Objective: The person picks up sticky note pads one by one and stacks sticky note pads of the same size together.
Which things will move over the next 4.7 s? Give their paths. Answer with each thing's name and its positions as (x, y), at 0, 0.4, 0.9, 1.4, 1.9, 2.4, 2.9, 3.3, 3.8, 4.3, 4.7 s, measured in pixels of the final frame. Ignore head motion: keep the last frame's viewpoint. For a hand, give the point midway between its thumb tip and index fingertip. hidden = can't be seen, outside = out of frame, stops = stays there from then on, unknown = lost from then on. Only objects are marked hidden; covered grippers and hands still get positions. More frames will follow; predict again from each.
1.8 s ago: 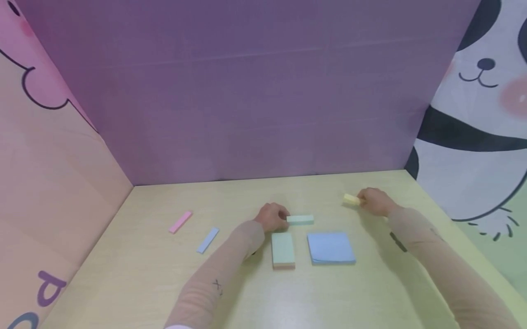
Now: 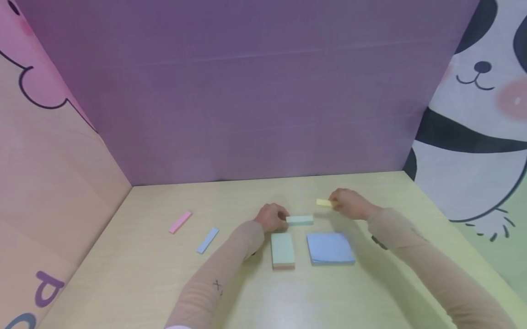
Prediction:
narrow yellow sticky note pad: (327, 203) (323, 206) (318, 208) (312, 210) (307, 213) (302, 215) (298, 217) stops
right hand: (333, 205) (329, 206) (324, 208) (319, 210) (314, 214) (308, 216) (305, 218) stops

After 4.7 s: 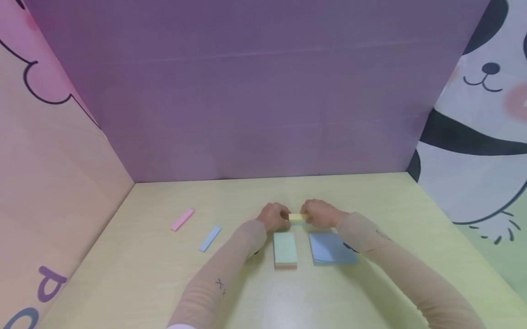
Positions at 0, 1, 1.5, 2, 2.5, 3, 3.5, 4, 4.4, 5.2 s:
left hand: (291, 221) (291, 221) (291, 221) (291, 221) (276, 210) (232, 214) (211, 243) stops

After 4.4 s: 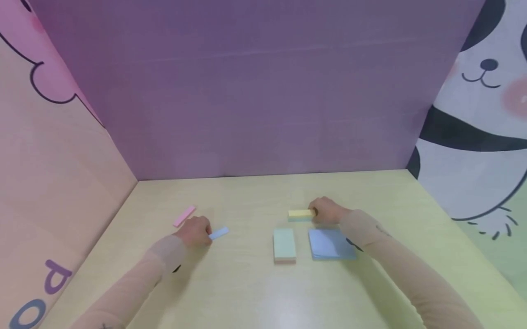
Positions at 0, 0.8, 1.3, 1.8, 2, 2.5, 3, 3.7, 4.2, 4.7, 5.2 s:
narrow blue sticky note pad: (217, 235) (217, 235) (218, 235) (228, 229) (234, 224) (251, 218) (267, 214) (284, 210) (295, 211) (301, 211) (304, 212)
left hand: (211, 240) (212, 241) (214, 240) (223, 233) (229, 228) (246, 222) (261, 217) (277, 212) (287, 213) (293, 212) (296, 213)

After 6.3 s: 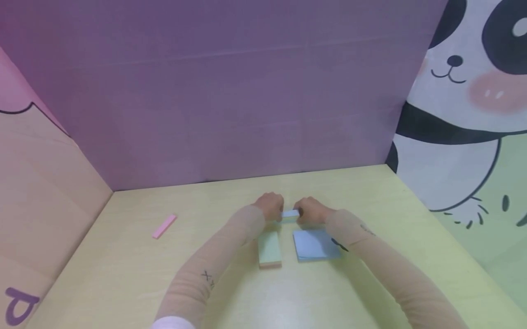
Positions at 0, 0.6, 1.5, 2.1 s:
left hand: (281, 216) (280, 216) (270, 211) unknown

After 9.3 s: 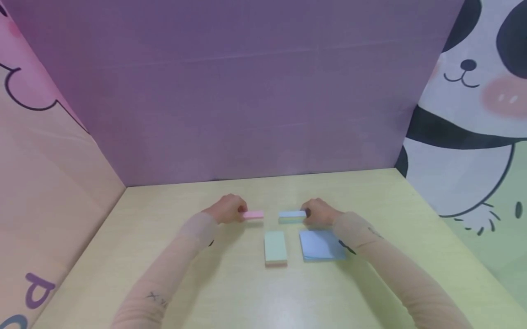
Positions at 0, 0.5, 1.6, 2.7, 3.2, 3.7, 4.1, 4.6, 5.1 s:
narrow pink sticky note pad: (251, 215) (260, 213) (274, 208) (288, 211) (291, 212) stops
left hand: (248, 217) (256, 215) (269, 210) (282, 212) (286, 212) stops

